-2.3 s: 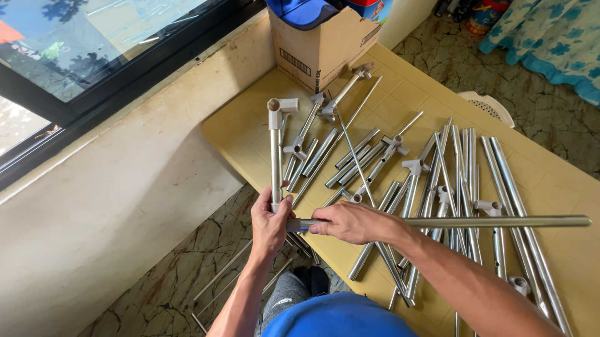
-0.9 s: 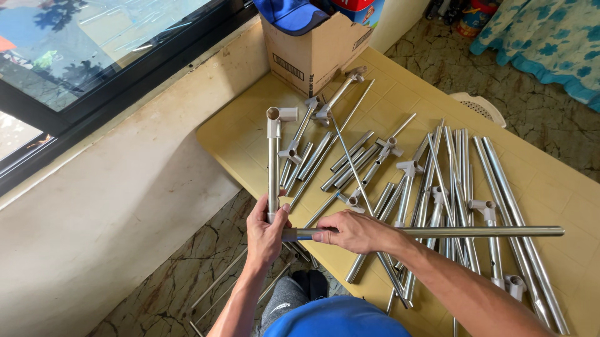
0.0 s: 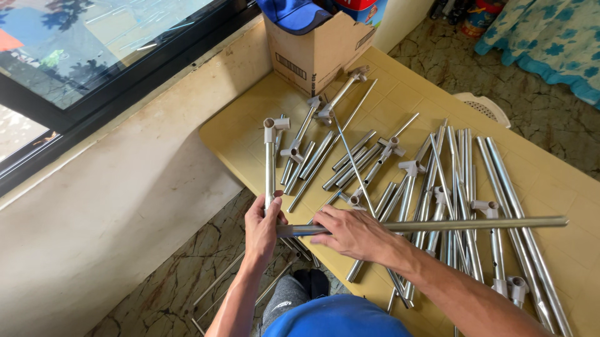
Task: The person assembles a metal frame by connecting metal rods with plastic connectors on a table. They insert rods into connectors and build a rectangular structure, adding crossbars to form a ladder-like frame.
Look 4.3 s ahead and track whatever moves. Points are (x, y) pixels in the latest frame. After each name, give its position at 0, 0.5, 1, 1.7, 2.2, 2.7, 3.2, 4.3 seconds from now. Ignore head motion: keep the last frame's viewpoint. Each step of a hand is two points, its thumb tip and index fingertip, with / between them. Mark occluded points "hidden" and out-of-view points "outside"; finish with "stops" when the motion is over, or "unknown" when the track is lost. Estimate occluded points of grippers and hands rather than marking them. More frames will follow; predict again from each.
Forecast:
short metal rod with two plastic corner connectors: (270, 176) (269, 172) (278, 171) (259, 179) (271, 179) (272, 171) (278, 169) (271, 164)
long thick metal tube: (427, 226) (427, 224) (443, 229) (428, 219) (437, 228) (425, 229) (439, 243) (404, 217)
left hand: (278, 199)/(284, 194) (275, 197)/(284, 190) (281, 194)/(290, 196) (264, 202)/(275, 201) (273, 201)/(283, 199) (276, 198)/(284, 196) (280, 197)/(288, 197) (275, 183)/(284, 182)
right hand: (313, 242)/(321, 226) (313, 243)/(318, 227) (315, 238)/(330, 233) (309, 245)/(316, 232) (310, 240)/(325, 238) (312, 241)/(322, 233) (310, 238)/(325, 240) (307, 229)/(326, 225)

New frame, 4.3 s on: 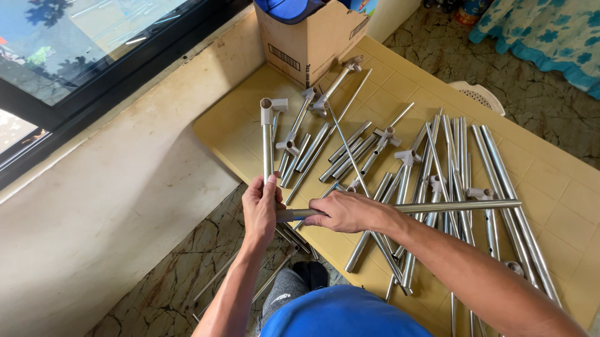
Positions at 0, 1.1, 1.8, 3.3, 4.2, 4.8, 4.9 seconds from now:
short metal rod with two plastic corner connectors: (267, 158) (273, 165) (284, 177) (291, 193) (312, 195) (338, 205) (342, 206)
long thick metal tube: (401, 209) (422, 217) (428, 234) (424, 249) (436, 270) (456, 303) (460, 306)
left hand: (272, 177)/(280, 176) (278, 183)/(280, 178) (286, 195)/(289, 188) (288, 193)/(298, 195) (315, 193)/(324, 190) (341, 201)/(350, 201) (347, 202)/(355, 202)
right hand: (305, 223)/(324, 218) (308, 234)/(326, 229) (312, 240)/(323, 238) (325, 263)/(332, 250) (388, 255)/(391, 258) (407, 272)/(408, 272) (415, 275)/(413, 274)

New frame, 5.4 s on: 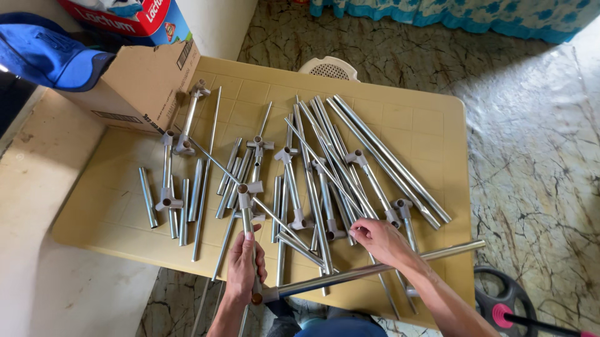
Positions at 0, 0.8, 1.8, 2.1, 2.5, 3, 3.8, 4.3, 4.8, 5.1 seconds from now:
short metal rod with two plastic corner connectors: (248, 239) (286, 235) (279, 238) (275, 251) (243, 276) (163, 335) outside outside outside outside
long thick metal tube: (381, 267) (417, 250) (422, 257) (430, 283) (387, 303) outside outside outside outside outside
long thick metal tube: (392, 157) (389, 155) (383, 151) (337, 178) (290, 218) (209, 233) (176, 228) (202, 233) (252, 228) (291, 240)
left hand: (248, 233)/(260, 227) (286, 229)/(293, 224) (279, 233)/(289, 226) (274, 245)/(288, 237) (242, 270)/(258, 258) (158, 329)/(184, 306) (128, 319)/(143, 294) (99, 300)/(115, 271) (77, 311)/(107, 282) (68, 315)/(97, 285)
right hand: (353, 234)/(354, 232) (398, 175)/(397, 168) (402, 175)/(407, 181) (372, 203)/(374, 204) (303, 241)/(303, 235) (180, 269)/(194, 261) (138, 283)/(152, 269) (182, 269)/(179, 244) (252, 269)/(252, 250) (260, 272)/(256, 249)

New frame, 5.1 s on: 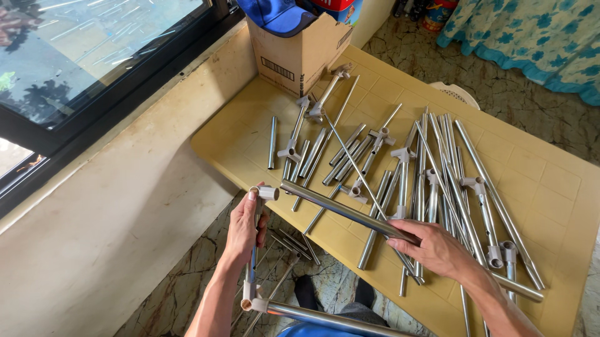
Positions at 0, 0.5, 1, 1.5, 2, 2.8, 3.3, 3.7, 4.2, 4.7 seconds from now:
short metal rod with two plastic corner connectors: (251, 247) (260, 246) (259, 246) (262, 248) (260, 249) (263, 251) stops
long thick metal tube: (384, 332) (380, 331) (362, 328) (396, 322) (391, 327) (385, 331) (389, 331) (384, 334) stops
long thick metal tube: (403, 237) (413, 248) (400, 244) (399, 246) (416, 249) (438, 243) (440, 244) (444, 247) (447, 245) (450, 247)
left hand: (252, 194)/(265, 185) (264, 193)/(275, 182) (251, 202)/(269, 185) (257, 201)/(274, 190) (262, 200)/(276, 187) (265, 199)/(279, 191) (270, 196)/(285, 191) (274, 194)/(287, 191) stops
right hand: (392, 244)/(390, 224) (376, 244)/(368, 225) (373, 247)/(376, 228) (366, 242)/(364, 221) (368, 245)/(359, 223) (353, 233)/(350, 214) (350, 226)/(348, 217) (347, 223)/(344, 222) (347, 225)/(346, 223) (346, 229)/(345, 223)

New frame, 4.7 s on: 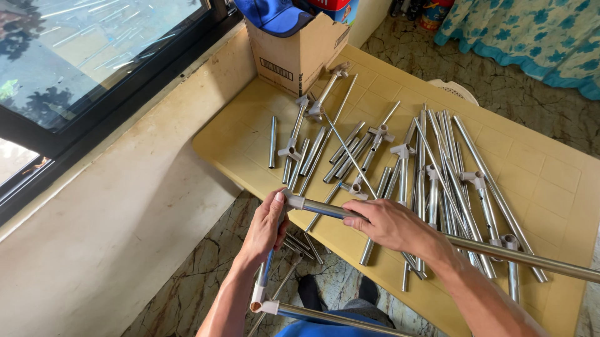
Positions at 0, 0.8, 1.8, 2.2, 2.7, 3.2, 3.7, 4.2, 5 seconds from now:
short metal rod with two plastic corner connectors: (268, 251) (260, 257) (271, 276) (287, 290) (273, 298) (241, 302) (230, 310) stops
long thick metal tube: (388, 331) (396, 331) (417, 325) outside outside outside outside outside outside
long thick metal tube: (452, 241) (438, 229) (437, 210) (456, 223) (447, 231) (417, 240) (405, 235) stops
left hand: (278, 194)/(291, 188) (266, 198)/(282, 199) (269, 213)/(281, 223) (283, 226)/(296, 234) (269, 230)/(284, 235) (240, 234)/(258, 239) (229, 238)/(247, 241) (230, 240)/(248, 243) (228, 241)/(246, 247)
right hand: (349, 225)/(347, 219) (332, 222)/(336, 217) (332, 223)/(333, 209) (344, 229)/(350, 226) (331, 235)/(336, 234) (300, 240)/(305, 234) (292, 249)/(297, 234) (292, 249)/(299, 230) (288, 246)/(292, 236)

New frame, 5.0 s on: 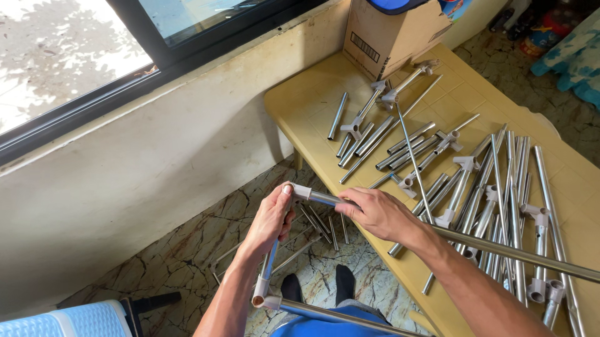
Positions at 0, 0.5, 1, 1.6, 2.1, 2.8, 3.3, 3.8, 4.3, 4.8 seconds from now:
long thick metal tube: (397, 331) (394, 334) (388, 334) (389, 335) (390, 335) (386, 335) (381, 334) (381, 335) (391, 336) (378, 336)
long thick metal tube: (454, 236) (457, 242) (458, 243) (453, 242) (453, 244) (457, 246) (461, 252) (454, 250) (460, 247) (454, 250)
left hand: (288, 186)/(299, 198) (292, 188)/(302, 200) (292, 188)/(302, 196) (292, 187)/(304, 188) (297, 189)/(304, 185) (297, 188)/(306, 184) (302, 191)/(307, 186) (302, 191)/(308, 188) (293, 191)/(305, 189) (297, 194)/(307, 199)
right hand: (339, 208)/(343, 202) (336, 205)/(349, 218) (340, 215)/(349, 212) (341, 215)/(348, 206) (344, 206)/(351, 217) (345, 211)/(353, 206) (343, 203)/(349, 222) (344, 210)/(351, 215) (333, 214)/(342, 205) (335, 205)/(339, 222)

